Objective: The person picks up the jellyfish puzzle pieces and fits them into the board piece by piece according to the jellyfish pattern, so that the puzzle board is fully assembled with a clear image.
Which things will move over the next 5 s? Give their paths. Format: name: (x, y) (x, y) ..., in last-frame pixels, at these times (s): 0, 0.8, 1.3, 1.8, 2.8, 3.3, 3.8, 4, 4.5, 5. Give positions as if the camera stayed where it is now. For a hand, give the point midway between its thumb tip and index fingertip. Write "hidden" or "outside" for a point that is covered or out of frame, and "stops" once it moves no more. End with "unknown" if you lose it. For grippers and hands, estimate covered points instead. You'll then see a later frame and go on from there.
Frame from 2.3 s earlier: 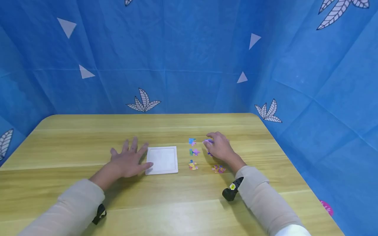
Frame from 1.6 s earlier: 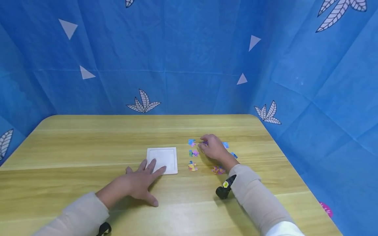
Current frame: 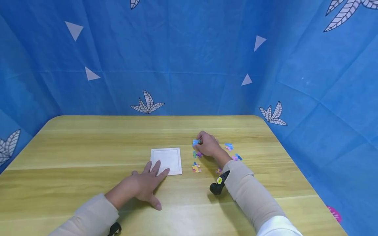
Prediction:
blue and pink corner puzzle piece: (196, 142) (182, 144) (169, 153) (162, 154) (156, 155) stops
right hand: (197, 142) (184, 142) (172, 149) (164, 153) (161, 151) (161, 152) (161, 151) (160, 151) (163, 149) (179, 145)

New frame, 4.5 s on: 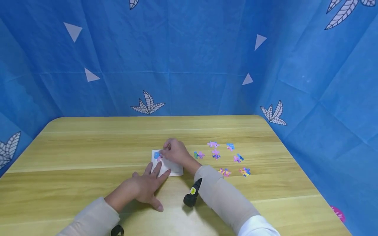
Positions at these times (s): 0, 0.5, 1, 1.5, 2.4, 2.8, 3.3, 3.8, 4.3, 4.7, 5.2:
pink jellyfish face puzzle piece: (213, 144) (213, 144) (212, 144) (211, 144) (211, 144) (211, 143) (210, 143) (207, 143) (200, 144) (193, 145) (185, 148)
right hand: (164, 150) (180, 146) (200, 142) (214, 141) (213, 143) (213, 143) (213, 143) (210, 141) (202, 142) (196, 143) (188, 146)

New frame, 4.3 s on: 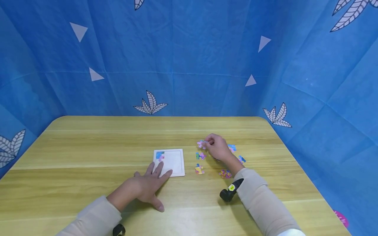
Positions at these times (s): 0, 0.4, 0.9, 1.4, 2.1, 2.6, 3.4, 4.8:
pink jellyfish face puzzle piece: (202, 145) (195, 146) (187, 149) (178, 152) (168, 155) stops
right hand: (204, 142) (198, 144) (190, 146) (182, 149) (173, 151) stops

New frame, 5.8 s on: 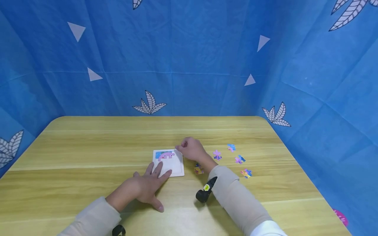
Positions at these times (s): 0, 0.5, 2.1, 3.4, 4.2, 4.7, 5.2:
blue and pink corner puzzle piece: (232, 147) (232, 147) (231, 147) (231, 146) (225, 143) (219, 145) (210, 146)
right hand: (180, 148) (196, 145) (232, 145) (231, 144) (224, 142) (220, 143) (213, 143)

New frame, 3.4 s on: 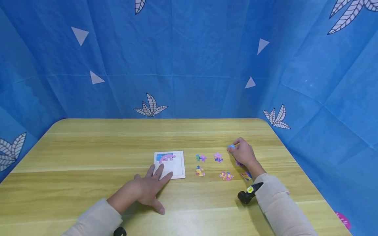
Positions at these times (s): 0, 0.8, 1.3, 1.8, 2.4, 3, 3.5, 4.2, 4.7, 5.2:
blue and pink corner puzzle piece: (232, 147) (226, 145) (220, 147) (211, 148) (202, 149) (193, 151) (186, 153) (177, 156) stops
right hand: (232, 146) (225, 144) (220, 145) (213, 145) (204, 146) (195, 148) (188, 150) (179, 153) stops

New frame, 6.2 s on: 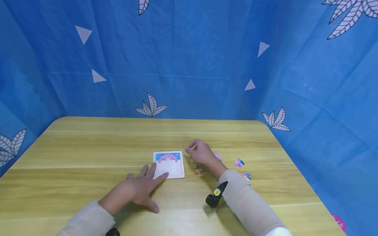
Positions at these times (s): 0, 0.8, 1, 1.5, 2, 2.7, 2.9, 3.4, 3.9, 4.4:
green and purple puzzle piece: hidden (199, 158) (198, 159) (198, 159) (194, 157) (179, 158) (176, 157) (165, 162) (161, 164) (160, 165)
right hand: (188, 149) (201, 158) (201, 159) (200, 159) (198, 156) (184, 156) (179, 156) (169, 159) (164, 161) (165, 161)

